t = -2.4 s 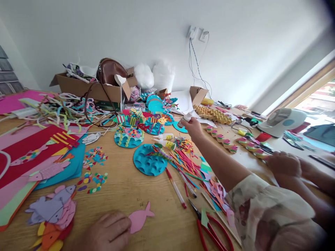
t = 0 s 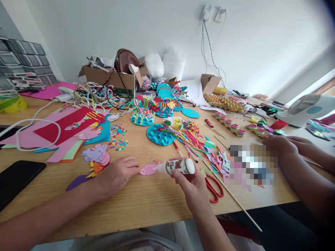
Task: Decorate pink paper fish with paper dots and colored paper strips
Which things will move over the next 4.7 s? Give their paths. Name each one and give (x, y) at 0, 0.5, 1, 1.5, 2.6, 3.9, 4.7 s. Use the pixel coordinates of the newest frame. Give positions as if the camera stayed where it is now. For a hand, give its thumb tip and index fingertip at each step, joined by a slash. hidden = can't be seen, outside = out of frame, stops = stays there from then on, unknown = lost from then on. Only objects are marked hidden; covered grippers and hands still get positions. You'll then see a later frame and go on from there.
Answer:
white glue bottle: (178, 167) (164, 161) (161, 160) (163, 162) stops
left hand: (134, 170)/(143, 174) (136, 177)/(147, 174) (137, 177)/(148, 174) (137, 177)/(149, 175) (139, 176)/(148, 176) (138, 175)/(146, 176) (136, 177)/(146, 176)
right hand: (173, 170)/(173, 163) (157, 166)/(159, 161) (153, 165)/(156, 162) (157, 165)/(159, 162) stops

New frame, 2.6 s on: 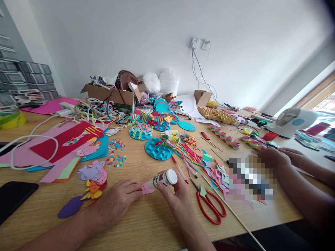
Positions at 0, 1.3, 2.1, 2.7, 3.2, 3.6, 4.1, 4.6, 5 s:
white glue bottle: (164, 179) (163, 180) (163, 177) (158, 177) (157, 177) (157, 177) (164, 180) (167, 183) (168, 185)
right hand: (158, 182)/(160, 179) (157, 184)/(159, 181) (157, 182)/(159, 179) (151, 182)/(154, 179) (150, 181)/(153, 180) (150, 182)/(153, 180) (158, 185)/(161, 179) (163, 187)/(167, 178) (163, 189)/(166, 181)

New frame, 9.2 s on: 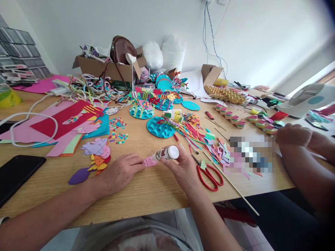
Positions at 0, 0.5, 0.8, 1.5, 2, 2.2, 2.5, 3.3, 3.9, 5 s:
white glue bottle: (167, 153) (168, 155) (167, 154) (171, 156) (168, 159) (170, 159) (176, 158) (173, 156) (167, 159) (176, 160)
right hand: (161, 158)/(163, 155) (162, 160)/(165, 156) (161, 159)/(164, 155) (164, 161)/(167, 157) (163, 165)/(165, 158) (163, 165)/(165, 158) (169, 162)/(172, 156) (166, 161)/(170, 153) (159, 164)/(162, 156) (168, 166)/(171, 160)

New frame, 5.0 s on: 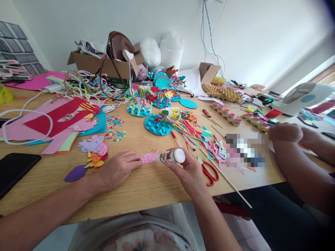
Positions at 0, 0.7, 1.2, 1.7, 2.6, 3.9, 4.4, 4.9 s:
white glue bottle: (172, 156) (168, 158) (168, 157) (171, 156) (171, 156) (163, 156) (172, 156) (170, 157)
right hand: (165, 162)/(168, 156) (162, 164)/(165, 156) (162, 163)/(164, 155) (164, 161)/(167, 154) (164, 160)/(167, 154) (156, 163)/(158, 155) (164, 161)/(167, 154) (163, 163)/(165, 157)

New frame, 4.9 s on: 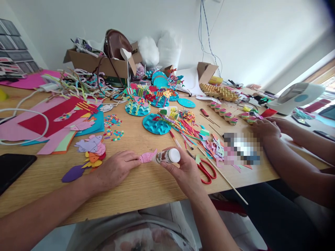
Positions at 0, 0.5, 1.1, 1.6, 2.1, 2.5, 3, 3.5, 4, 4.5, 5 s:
white glue bottle: (168, 156) (167, 156) (158, 153) (158, 151) (171, 151) (167, 150) (163, 149) (165, 149) (157, 150) (165, 149) (168, 155)
right hand: (161, 162)/(164, 156) (160, 162)/(162, 156) (152, 160)/(155, 154) (151, 157)/(153, 151) (163, 155)/(166, 151) (162, 154)/(164, 150) (156, 154)/(158, 149) (156, 154)/(159, 150) (149, 154)/(152, 149) (159, 154)/(161, 150) (161, 160)/(164, 154)

